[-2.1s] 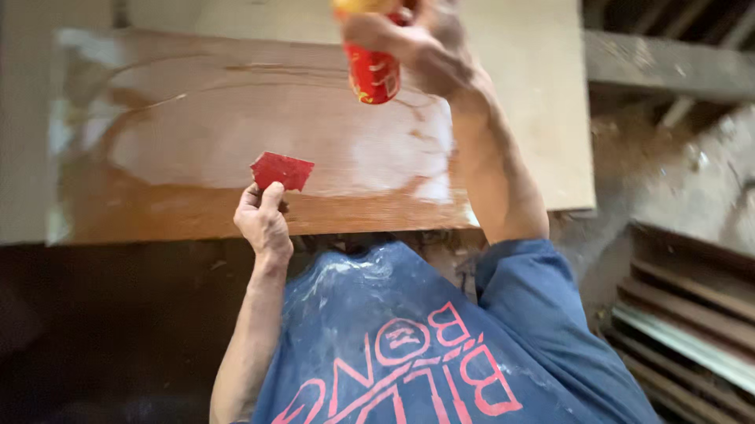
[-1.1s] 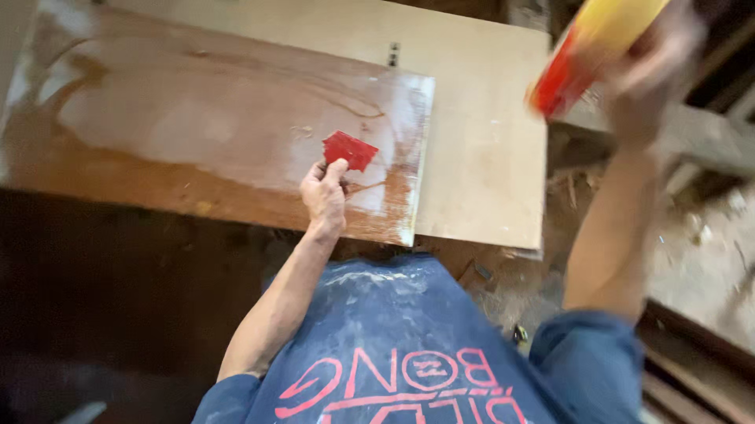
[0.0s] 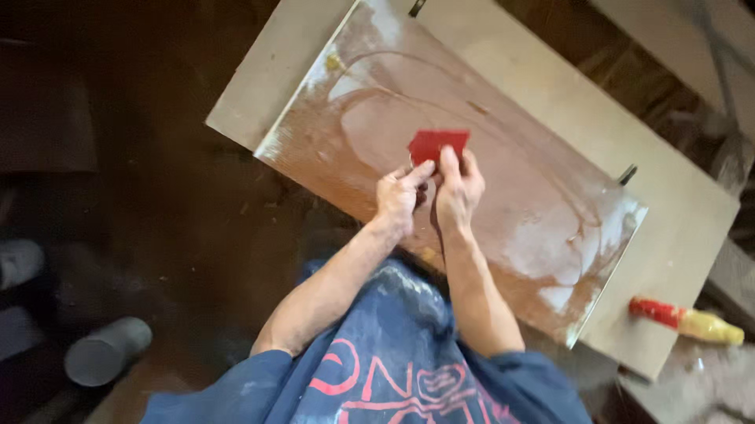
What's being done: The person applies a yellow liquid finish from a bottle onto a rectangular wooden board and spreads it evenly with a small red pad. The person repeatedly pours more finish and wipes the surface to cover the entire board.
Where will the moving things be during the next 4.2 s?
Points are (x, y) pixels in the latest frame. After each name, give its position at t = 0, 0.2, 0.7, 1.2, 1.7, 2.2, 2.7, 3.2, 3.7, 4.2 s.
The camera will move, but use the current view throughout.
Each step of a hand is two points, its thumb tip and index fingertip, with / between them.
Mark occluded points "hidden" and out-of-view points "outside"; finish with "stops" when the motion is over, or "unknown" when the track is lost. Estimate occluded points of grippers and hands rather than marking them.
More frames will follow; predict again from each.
small flat red and yellow spreader pad: (438, 146) (381, 79) (349, 55) (337, 63) (326, 82) (318, 80) (322, 97) (329, 108) (324, 122) (318, 145)
left hand: (431, 169)/(429, 170) (346, 162)/(346, 156) (187, 204)/(191, 203) (200, 193)/(204, 192) (199, 187)/(201, 188) (179, 178)/(181, 178) (108, 168)/(110, 169) (93, 100)/(98, 102) outside outside
right hand: (454, 149)/(451, 141) (390, 74)/(393, 62) (365, 74)/(356, 64) (342, 60)/(344, 59) (340, 81)/(335, 75) (331, 91)/(325, 85) (333, 106)/(330, 103) (325, 124)/(329, 116) (317, 118)/(322, 122) (310, 144)/(307, 150)

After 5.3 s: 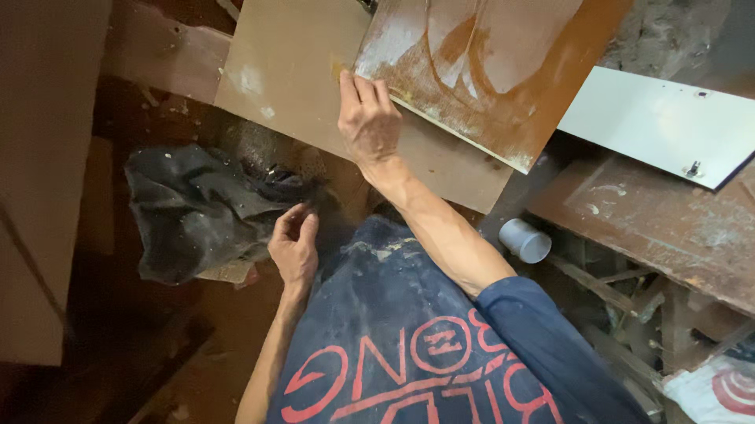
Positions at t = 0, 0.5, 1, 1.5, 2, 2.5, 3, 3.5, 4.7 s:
small flat red and yellow spreader pad: (341, 73) (373, 80) (327, 52) (368, 66) (486, 122) (525, 155) (512, 168) (552, 174) (419, 68)
left hand: (310, 214)/(304, 205) (308, 207)/(301, 196) (307, 206)/(299, 195) (316, 204)/(308, 192) (336, 206)/(327, 194) (363, 205)/(354, 193) (360, 184)/(351, 171) (368, 180)/(357, 167) (311, 198)/(300, 187)
right hand: (356, 76)/(353, 61) (389, 75)/(377, 72) (346, 76)/(347, 59) (389, 65)/(385, 64) (490, 138)/(485, 132) (529, 163)/(524, 157) (510, 178)/(513, 167) (539, 180)/(539, 172) (424, 63)/(421, 59)

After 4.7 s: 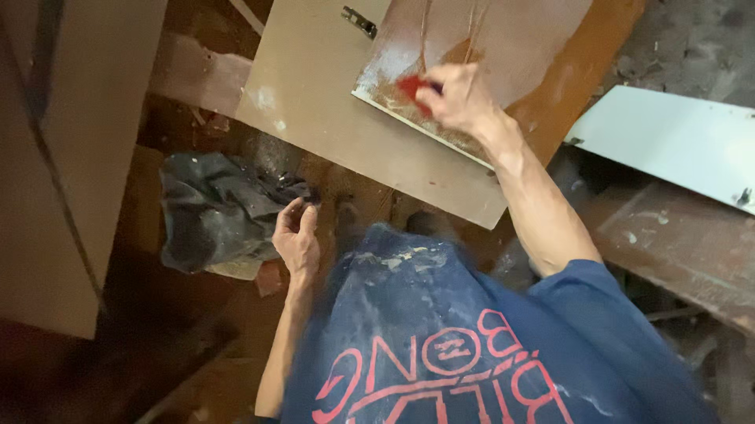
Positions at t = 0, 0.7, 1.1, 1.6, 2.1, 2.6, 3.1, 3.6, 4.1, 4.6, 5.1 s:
small flat red and yellow spreader pad: (414, 92) outside outside outside outside outside outside outside outside outside outside
left hand: (312, 208)/(304, 198) (433, 235)/(417, 233) (487, 210)/(470, 207) (531, 219)/(514, 222) (537, 126)/(522, 132) (536, 84)/(518, 91) (548, 88)/(532, 95) (521, 86)/(503, 91) (508, 113)/(491, 117) (490, 135)/(474, 138) (486, 150)/(468, 153)
right hand: (417, 88)/(417, 84) outside outside outside outside outside outside outside outside outside outside

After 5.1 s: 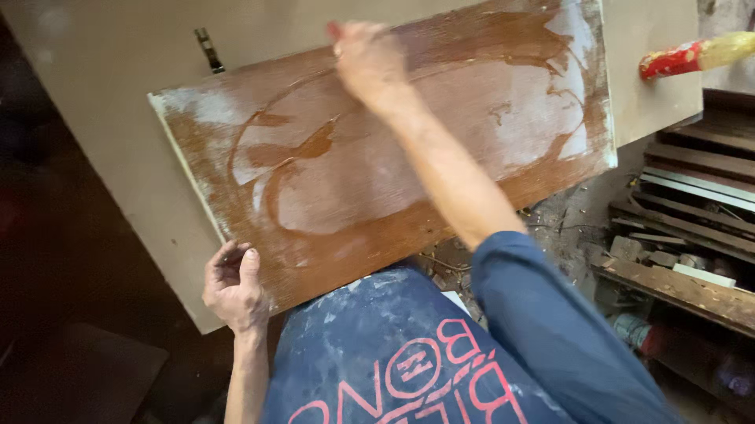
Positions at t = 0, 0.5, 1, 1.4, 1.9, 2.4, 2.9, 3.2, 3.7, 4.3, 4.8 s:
small flat red and yellow spreader pad: (335, 32) (318, 54) (301, 76) (281, 79) (276, 78) (241, 44) (305, 60) (263, 52) (236, 79) (310, 34) (234, 72)
left hand: (250, 255)/(233, 246) (215, 275)/(199, 269) (207, 315)/(193, 313) (263, 333)/(250, 334) (298, 330)/(287, 332) (295, 332)/(285, 333) (289, 328)/(279, 330) (285, 325)/(275, 326) (220, 333)/(211, 334) (173, 325)/(163, 324) (162, 310)/(151, 307)
right hand: (355, 43)/(360, 51) (336, 62)/(343, 67) (322, 56)/(303, 68) (299, 71)/(291, 79) (285, 73)/(281, 73) (249, 44)/(243, 55) (309, 55)/(313, 60) (279, 54)/(288, 52) (245, 79)/(249, 81) (315, 51)/(317, 49) (250, 74)/(256, 85)

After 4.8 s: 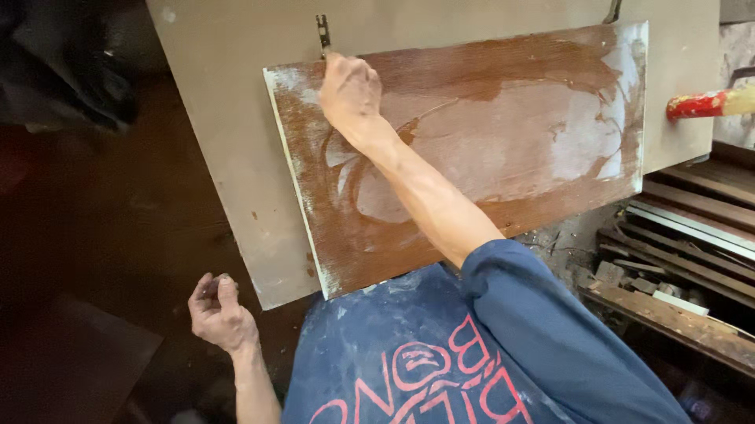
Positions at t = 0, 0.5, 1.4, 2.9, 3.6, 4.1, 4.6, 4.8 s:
small flat red and yellow spreader pad: (330, 55) (292, 76) (347, 81) (441, 69) (338, 49) (551, 31) (551, 38) (545, 49)
left hand: (223, 279)/(209, 276) (229, 292)/(216, 290) (259, 292)/(243, 290) (295, 273)/(278, 270) (278, 272)/(261, 268) (279, 279)/(262, 275) (387, 245)/(374, 241) (404, 247)/(391, 243)
right hand: (346, 60)/(346, 71) (310, 83)/(303, 79) (371, 73)/(360, 67) (449, 59)/(451, 58) (343, 65)/(355, 64) (552, 32)/(548, 26) (567, 43)/(560, 41) (562, 42)/(549, 40)

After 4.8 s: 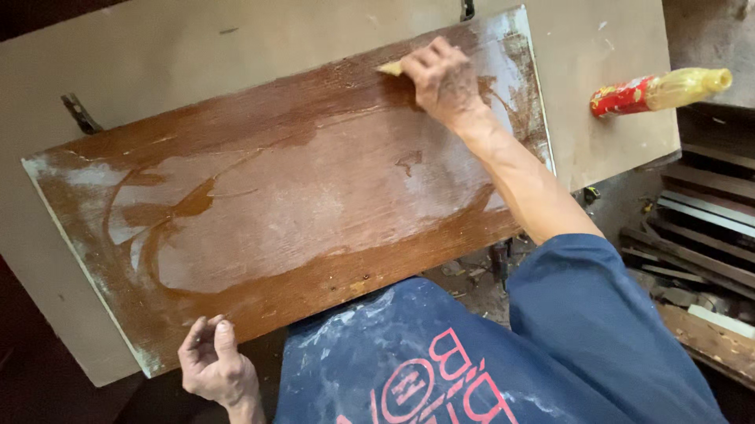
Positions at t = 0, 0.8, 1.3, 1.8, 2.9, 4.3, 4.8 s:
small flat red and yellow spreader pad: (393, 68) (436, 64) (401, 66) (362, 69) (494, 28) (515, 22) hidden
left hand: (221, 324)/(204, 321) (252, 282)/(235, 275) (236, 265)/(220, 256) (238, 261)/(221, 253) (269, 239)/(255, 230) (278, 236)/(262, 226) (264, 261)/(248, 254)
right hand: (410, 57)/(395, 57) (468, 69)/(458, 58) (385, 65)/(387, 67) (384, 57)/(376, 59) (514, 43)/(507, 38) (523, 42)/(519, 35) (392, 62)/(394, 59)

